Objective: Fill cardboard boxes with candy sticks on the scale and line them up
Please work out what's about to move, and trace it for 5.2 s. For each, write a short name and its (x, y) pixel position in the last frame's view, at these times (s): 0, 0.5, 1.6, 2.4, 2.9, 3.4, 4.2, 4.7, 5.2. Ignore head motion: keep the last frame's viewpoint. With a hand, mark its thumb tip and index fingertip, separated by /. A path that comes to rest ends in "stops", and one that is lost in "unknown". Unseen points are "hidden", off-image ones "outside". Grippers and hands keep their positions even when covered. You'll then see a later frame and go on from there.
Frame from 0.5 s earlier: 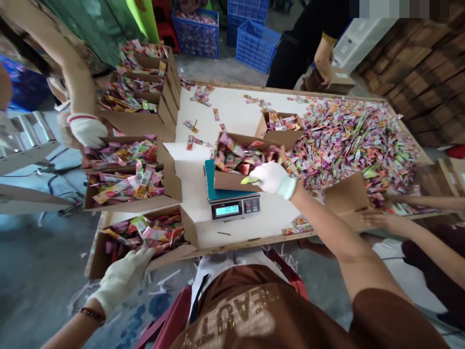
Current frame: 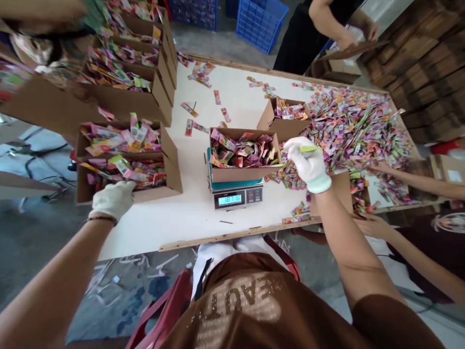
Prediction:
cardboard box of candy sticks: (131, 190) (122, 152) stops
small bunch of pink candy sticks: hidden hidden hidden hidden hidden hidden (288, 124) (308, 124) (310, 141)
pink-wrapped candy stick: hidden hidden hidden hidden hidden hidden (281, 162) (283, 158) (263, 154)
right hand: (290, 149)/(284, 151) (289, 151)/(278, 152) (288, 159)/(288, 154) (258, 155)/(250, 145) (277, 169)/(278, 163) unknown

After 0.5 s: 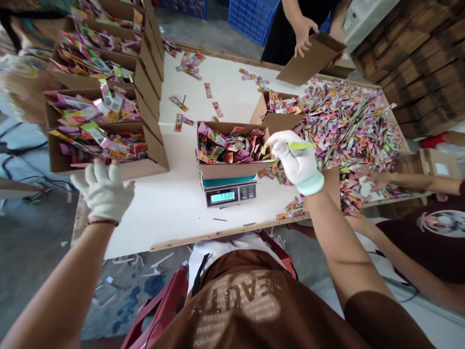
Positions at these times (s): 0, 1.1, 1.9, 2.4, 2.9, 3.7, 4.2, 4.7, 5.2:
small bunch of pink candy sticks: hidden hidden hidden hidden hidden (278, 116) (300, 116) (303, 135) hidden
pink-wrapped candy stick: hidden hidden hidden hidden hidden (273, 157) (274, 153) (255, 149) hidden
right hand: (278, 144)/(268, 147) (281, 154)/(281, 150) (250, 151)/(241, 140) (271, 164)/(272, 159) unknown

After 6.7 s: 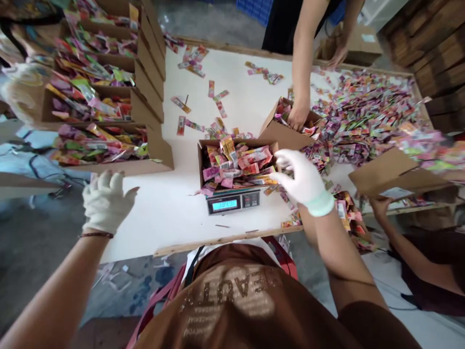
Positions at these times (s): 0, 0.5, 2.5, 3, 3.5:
cardboard box of candy sticks: (237, 165) (237, 165) (194, 185) (124, 189) (103, 164)
cardboard box of candy sticks: (341, 218) (341, 218) hidden (319, 186) (230, 168)
left hand: (145, 190)/(133, 177) (191, 259)/(188, 249) (197, 209)/(201, 202) (123, 208)/(128, 201) (121, 180)/(112, 176)
right hand: (269, 174)/(270, 157) (234, 172)/(230, 134) unknown

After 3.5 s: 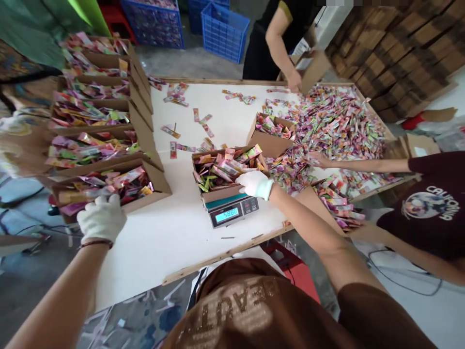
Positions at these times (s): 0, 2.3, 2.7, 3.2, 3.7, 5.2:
handful of candy sticks: hidden (240, 156) (232, 174) hidden hidden hidden
left hand: (129, 203)/(119, 202) (207, 264)/(206, 254) (196, 273)/(194, 266) (210, 260)/(206, 252) (224, 247)/(221, 239) (230, 175)/(227, 166)
right hand: (239, 192)/(237, 186) (237, 158)/(240, 153) (241, 172)/(233, 158) (270, 190)/(271, 185) unknown

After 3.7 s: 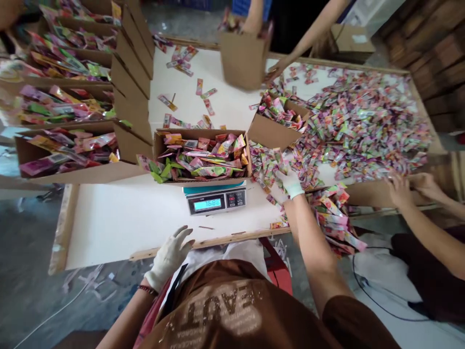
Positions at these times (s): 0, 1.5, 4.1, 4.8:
cardboard box of candy sticks: (327, 218) (327, 218) (214, 156) (217, 157)
left hand: (192, 240)/(192, 230) (172, 163)/(177, 150) (131, 236)/(131, 228) (180, 227)/(179, 218)

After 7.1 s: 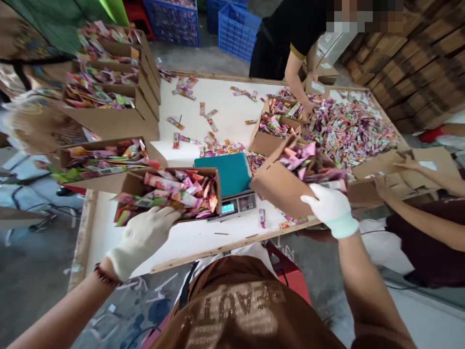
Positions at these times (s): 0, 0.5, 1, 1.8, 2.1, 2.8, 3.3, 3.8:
cardboard box of candy sticks: (169, 195) (122, 197) (121, 184) (118, 162) stops
cardboard box of candy sticks: (298, 179) (224, 161) stops
handful of candy sticks: hidden hidden hidden (272, 143) (300, 167) hidden hidden hidden
few green and yellow candy sticks: hidden hidden hidden hidden hidden (218, 161) (298, 157) hidden
left hand: (167, 225)/(178, 220) (126, 210)/(134, 206) unknown
right hand: (303, 195)/(305, 196) (232, 178)/(231, 177) (246, 165)/(244, 140) (268, 139)/(272, 138) (299, 163)/(303, 151) (217, 148)/(217, 152) (307, 146)/(305, 143) (248, 166)/(252, 166)

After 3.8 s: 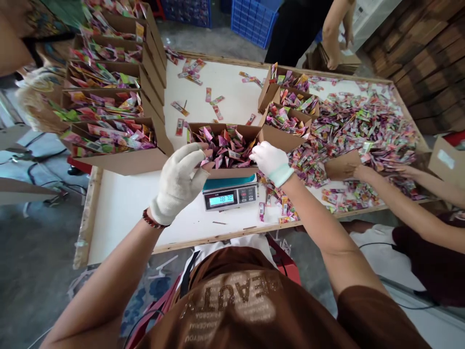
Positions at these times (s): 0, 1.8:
left hand: (208, 164)/(211, 156) (232, 172)/(233, 161)
right hand: (249, 157)/(254, 158) (273, 161)/(269, 162)

